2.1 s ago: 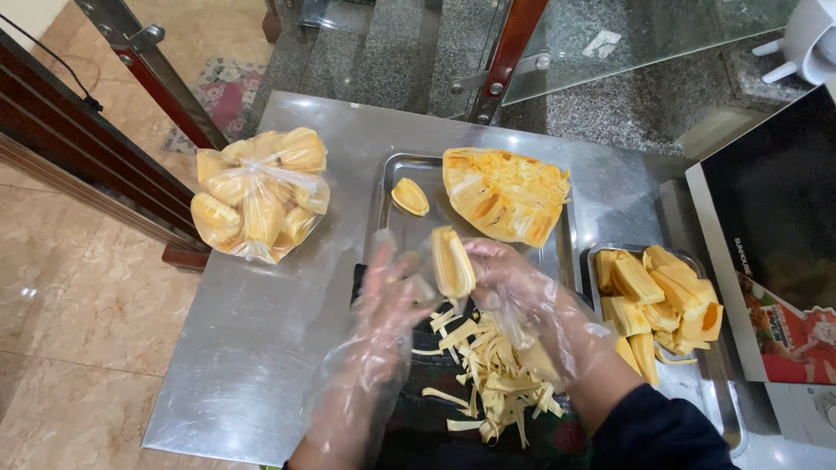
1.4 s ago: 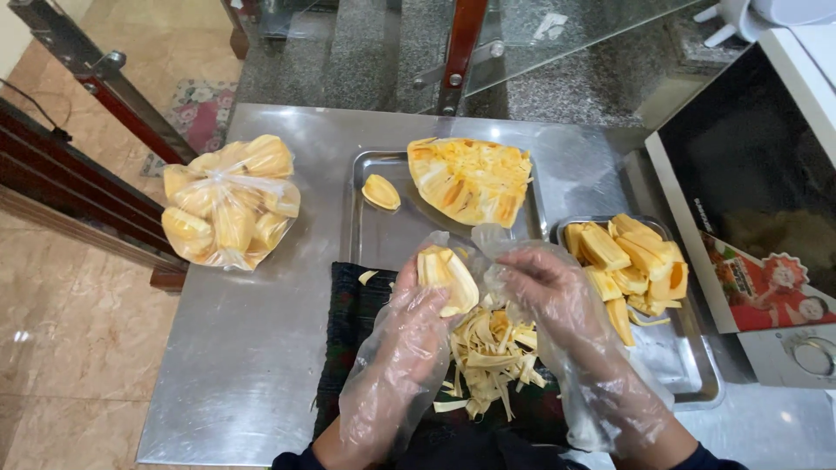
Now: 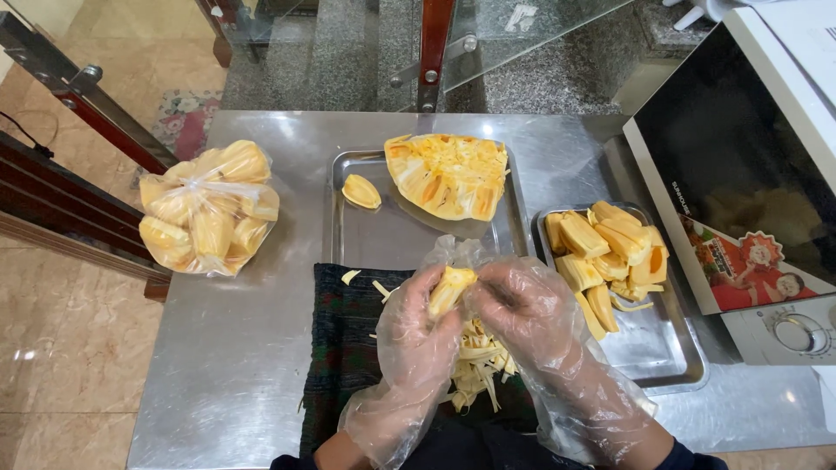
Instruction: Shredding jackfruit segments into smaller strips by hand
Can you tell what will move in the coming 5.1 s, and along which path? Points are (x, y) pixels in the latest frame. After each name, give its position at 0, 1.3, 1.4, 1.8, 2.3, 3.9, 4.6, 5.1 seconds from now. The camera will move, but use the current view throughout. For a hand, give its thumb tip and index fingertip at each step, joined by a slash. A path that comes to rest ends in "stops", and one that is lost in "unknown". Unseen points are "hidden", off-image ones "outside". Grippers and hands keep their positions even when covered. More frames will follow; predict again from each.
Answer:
yellow jackfruit pod: (449, 290) (444, 297) (443, 295) (444, 295) (434, 289) (411, 280) (398, 273) (436, 278)
left hand: (457, 308)/(443, 269) (449, 317)/(431, 276) (448, 318)/(430, 275) (448, 316)/(431, 275) (445, 307)/(427, 270) (409, 281)/(402, 258) (394, 285)/(374, 244) (438, 322)/(425, 246)
right hand: (472, 286)/(477, 278) (472, 298)/(470, 283) (472, 298)/(471, 285) (474, 298)/(472, 285) (466, 289)/(463, 280) (483, 276)/(487, 275) (482, 309)/(481, 293) (468, 301)/(467, 287)

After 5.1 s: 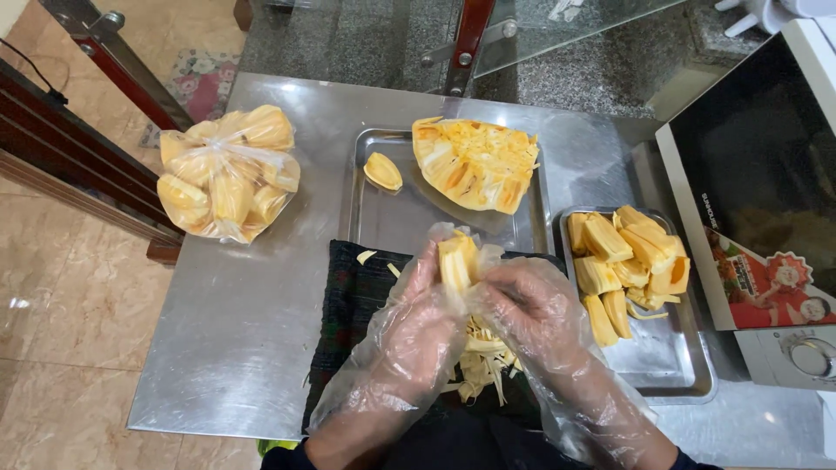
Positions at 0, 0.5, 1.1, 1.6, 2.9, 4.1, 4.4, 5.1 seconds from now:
yellow jackfruit pod: (457, 264) (472, 275) (474, 283) (468, 271) (465, 263) (464, 272) (449, 266) (465, 279)
left hand: (457, 308)/(447, 230) (471, 309)/(465, 258) (469, 304)/(473, 264) (465, 303)/(466, 247) (437, 259)/(458, 239) (466, 285)/(449, 238) (447, 276)/(428, 234) (466, 300)/(446, 249)
right hand: (489, 290)/(489, 276) (486, 289)/(490, 280) (495, 297)/(497, 281) (495, 295)/(495, 268) (494, 310)/(495, 292) (500, 299)/(496, 293) (519, 291)/(517, 283) (488, 311)/(495, 292)

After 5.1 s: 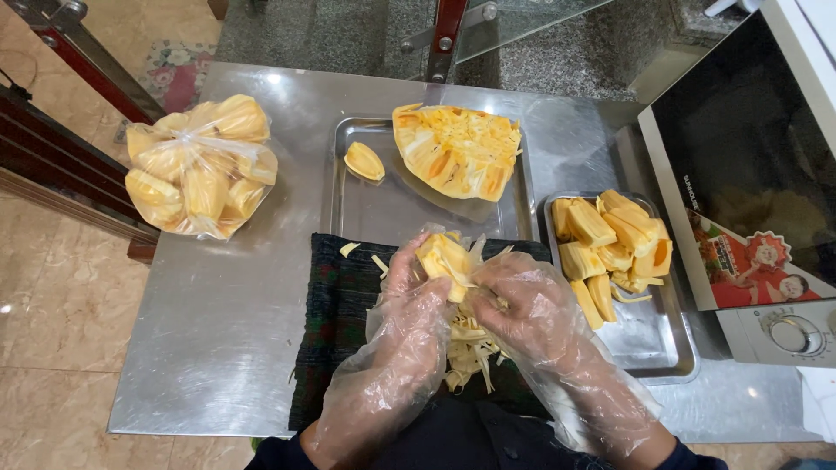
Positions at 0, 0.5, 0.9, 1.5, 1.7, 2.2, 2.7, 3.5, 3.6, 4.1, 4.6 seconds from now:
yellow jackfruit pod: (445, 265) (447, 265) (443, 264) (445, 266) (447, 261) (450, 269) (450, 267) (447, 272) (441, 274) (422, 258) (427, 254)
left hand: (447, 286)/(426, 236) (450, 290)/(429, 239) (447, 286)/(425, 237) (446, 287)/(430, 236) (454, 290)/(438, 238) (450, 294)/(441, 241) (450, 290)/(434, 238) (438, 282)/(435, 241) (431, 281)/(433, 240) (385, 239)/(418, 234) (390, 244)/(423, 239)
right hand: (469, 296)/(475, 277) (474, 292)/(475, 288) (477, 283)/(472, 284) (478, 275)/(482, 284) (461, 283)/(468, 273) (474, 292)/(473, 276) (476, 292)/(477, 269) (497, 277)/(500, 275) (512, 268)/(518, 267) (487, 305)/(510, 282) (487, 307)/(479, 289)

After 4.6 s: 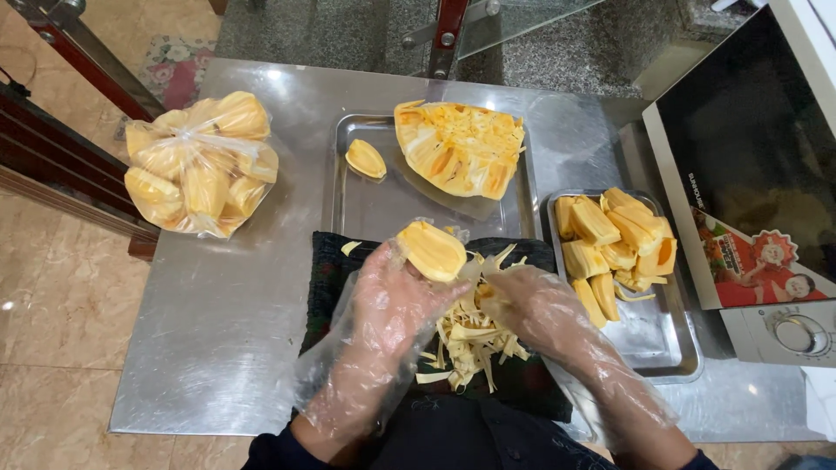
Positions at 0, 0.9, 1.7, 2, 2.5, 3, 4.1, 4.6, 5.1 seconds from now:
yellow jackfruit pod: (431, 251) (471, 264) (469, 261) (455, 252) (482, 256) (602, 316) (648, 300) (660, 298) (646, 290)
left hand: (394, 241)/(427, 236) (445, 248)/(457, 240) (463, 258)/(459, 242) (443, 239)/(455, 233) (455, 255)/(459, 242) (573, 333)/(559, 272) (473, 273)/(431, 221) (464, 279)/(428, 231) (459, 283)/(436, 237)
right hand: (491, 305)/(483, 286) (497, 309)/(496, 235) (523, 264)/(560, 203) (565, 277)/(569, 297) (528, 361)/(543, 278) (581, 343)/(571, 333) (649, 306)/(661, 313) (643, 315)/(660, 303) (622, 306)/(643, 309)

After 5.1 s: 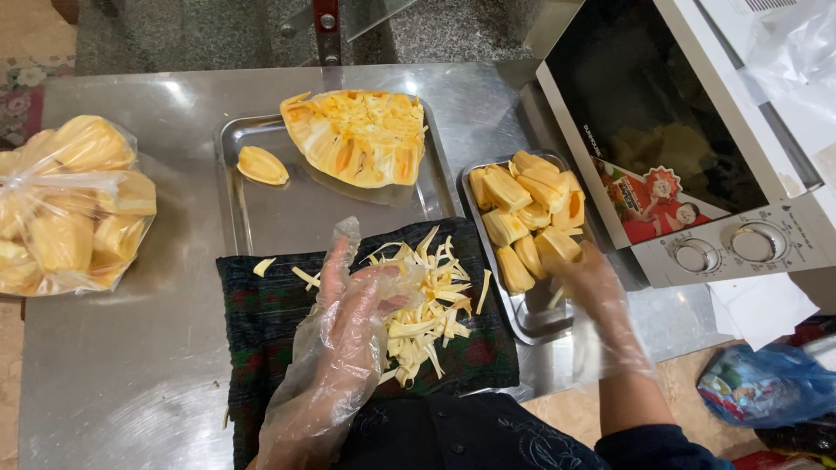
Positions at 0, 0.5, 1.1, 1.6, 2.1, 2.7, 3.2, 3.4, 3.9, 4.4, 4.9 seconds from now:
large jackfruit chunk: (354, 136) (354, 136) (354, 136) (354, 136) (354, 136) (354, 136) (354, 136) (354, 136) (354, 138) (345, 140) (348, 154)
left hand: (372, 286)/(344, 241) (373, 283)/(355, 242) (361, 287)/(338, 243) (294, 287)/(254, 249) (289, 268)/(231, 237) (268, 256)/(232, 207) (313, 233)/(263, 198) (309, 214)/(284, 184) (336, 146)/(330, 162) (320, 114)/(319, 123) (345, 140)/(298, 137)
right hand: (544, 266)/(564, 264) (567, 246)/(581, 234) (513, 237)/(501, 179) (395, 337)/(374, 243) (412, 287)/(390, 242) (440, 167)/(445, 162) (407, 124)/(440, 130) (386, 126)/(435, 98) (350, 97)/(368, 83) (333, 77)/(358, 97) (378, 174)/(376, 78)

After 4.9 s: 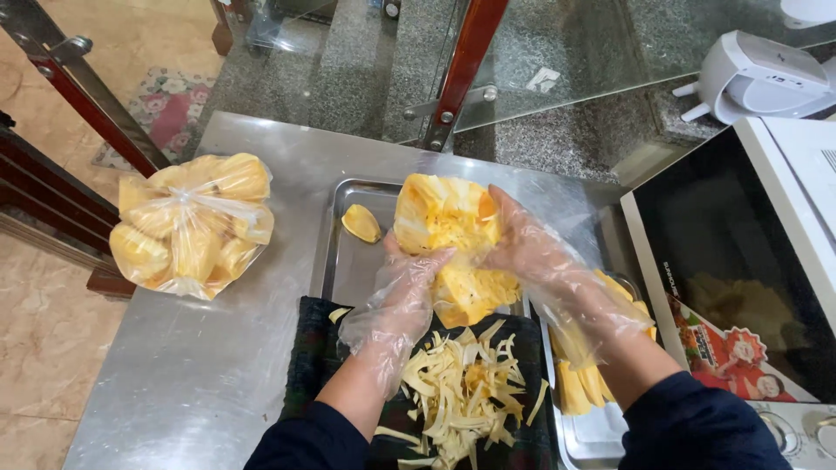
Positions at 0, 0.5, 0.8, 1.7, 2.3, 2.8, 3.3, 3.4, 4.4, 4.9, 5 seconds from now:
large jackfruit chunk: (455, 245) (473, 277) (475, 280) (375, 235) (305, 186) (292, 190) (358, 216) (383, 227) (437, 278) (448, 286) (446, 286)
small fibrous jackfruit chunk: hidden hidden hidden (484, 299) (495, 271) (501, 268) (472, 246) (473, 245) (504, 297) stops
left hand: (466, 241)/(416, 220) (486, 274)/(431, 235) (459, 279)/(428, 243) (359, 244)/(388, 227) (338, 214)/(289, 201) (340, 209)/(240, 202) (361, 249)/(334, 212) (381, 258)/(359, 220) (461, 300)/(415, 245) (468, 315)/(434, 253) (465, 313)/(435, 255)
right hand: (475, 269)/(493, 186) (489, 320)/(513, 211) (485, 324)/(504, 211) (536, 272)/(523, 223) (539, 263)/(573, 206) (552, 235)/(563, 190) (482, 227)/(493, 181) (472, 224)/(484, 183) (452, 290)/(436, 224) (469, 299)/(452, 244) (471, 299)/(454, 245)

